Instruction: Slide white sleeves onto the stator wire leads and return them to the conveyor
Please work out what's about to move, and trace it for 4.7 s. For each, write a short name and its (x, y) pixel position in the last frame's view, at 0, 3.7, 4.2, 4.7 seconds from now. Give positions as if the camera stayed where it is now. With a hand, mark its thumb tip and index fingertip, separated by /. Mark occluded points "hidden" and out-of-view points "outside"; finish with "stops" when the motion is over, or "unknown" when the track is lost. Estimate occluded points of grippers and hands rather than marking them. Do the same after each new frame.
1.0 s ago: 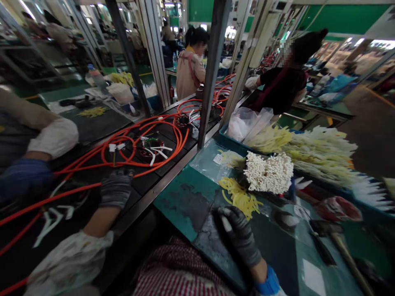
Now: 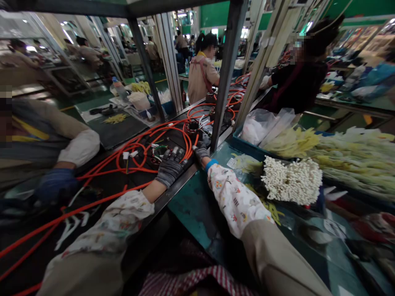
ring stator with orange cable and white sleeves: (164, 154) (144, 172) (124, 179) hidden
ring stator with orange cable and white sleeves: (196, 127) (222, 201) (222, 195) (222, 195)
left hand: (181, 163)/(188, 162) (144, 165)/(134, 166) (139, 177)/(131, 170) (157, 182)/(163, 172)
right hand: (183, 142)/(187, 138) (254, 293)/outside (284, 264)/(282, 290) (262, 236)/(265, 221)

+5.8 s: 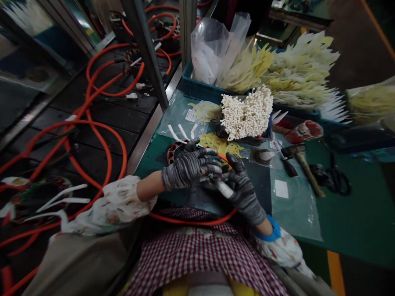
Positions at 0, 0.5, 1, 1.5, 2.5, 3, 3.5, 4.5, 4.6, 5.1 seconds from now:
ring stator with orange cable and white sleeves: (181, 154) (181, 154) (181, 154) (181, 154) (188, 157) (183, 158) (183, 157) (191, 166) (191, 166) (198, 169)
left hand: (211, 176)/(219, 170) (208, 173)/(214, 163) (200, 180)/(213, 173) unknown
right hand: (214, 183)/(215, 182) (214, 180)/(210, 176) (226, 152)/(227, 152) (227, 154)/(226, 153) (230, 159)/(229, 152) (195, 164)/(195, 160) (181, 166)/(183, 160) (193, 186)/(188, 185) (199, 187)/(193, 185) (200, 184)/(205, 170)

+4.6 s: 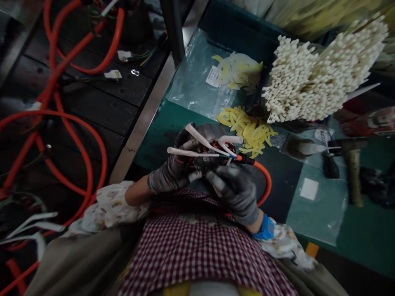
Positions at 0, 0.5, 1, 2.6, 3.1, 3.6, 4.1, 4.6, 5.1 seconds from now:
ring stator with orange cable and white sleeves: (209, 151) (218, 155) (217, 154) (211, 152) (207, 152) (208, 155) (208, 154) (211, 155) (203, 132)
small white glue bottle: (310, 148) (310, 148) (310, 148) (314, 140) (244, 186) (225, 185) (232, 183) (244, 184) (324, 142)
left hand: (201, 175)/(200, 142) (211, 179)/(220, 154) (215, 177)/(215, 147) (215, 168)/(214, 137) (212, 168)/(215, 145) (211, 179)/(205, 155) (209, 176)/(212, 161) (213, 172)/(212, 153) (210, 147)/(206, 105)
right hand: (212, 174)/(205, 171) (213, 169)/(222, 154) (212, 169)/(215, 157) (303, 143)/(308, 144) (242, 192)/(246, 181) (216, 187)/(210, 179) (223, 181)/(217, 174) (235, 183)/(236, 174) (316, 148)/(326, 136)

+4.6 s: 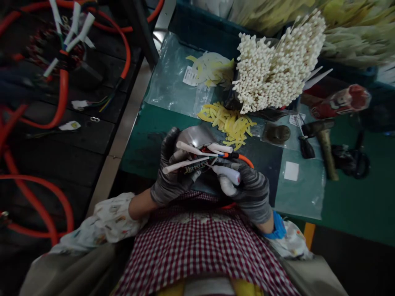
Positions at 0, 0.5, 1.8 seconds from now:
ring stator with orange cable and white sleeves: (197, 152) (189, 132) (183, 129)
small white glue bottle: (228, 174) (297, 126) (289, 135)
left hand: (200, 168)/(194, 149) (192, 143)/(184, 105) (184, 117)/(178, 105)
right hand: (221, 175)/(220, 167) (291, 134)/(297, 121) (207, 213)/(197, 203)

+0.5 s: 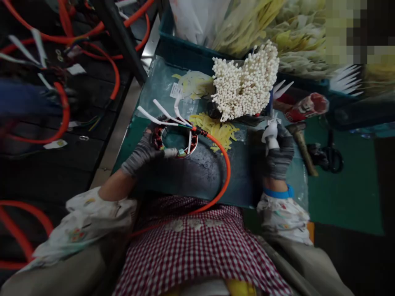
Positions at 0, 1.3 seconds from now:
small white glue bottle: (271, 130) (263, 138)
left hand: (179, 151)/(171, 117) (172, 127)/(166, 117)
right hand: (268, 136)/(272, 125) (199, 218)/(189, 209)

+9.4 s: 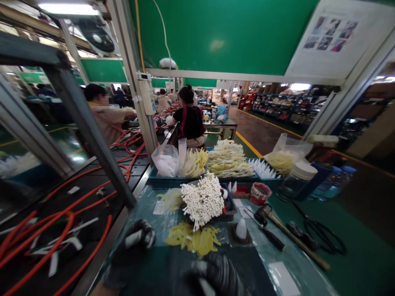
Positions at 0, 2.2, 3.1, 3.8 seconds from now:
right hand: (201, 278)/(191, 269) (204, 284)/(191, 278) (207, 285)/(188, 277) (209, 284)/(190, 276)

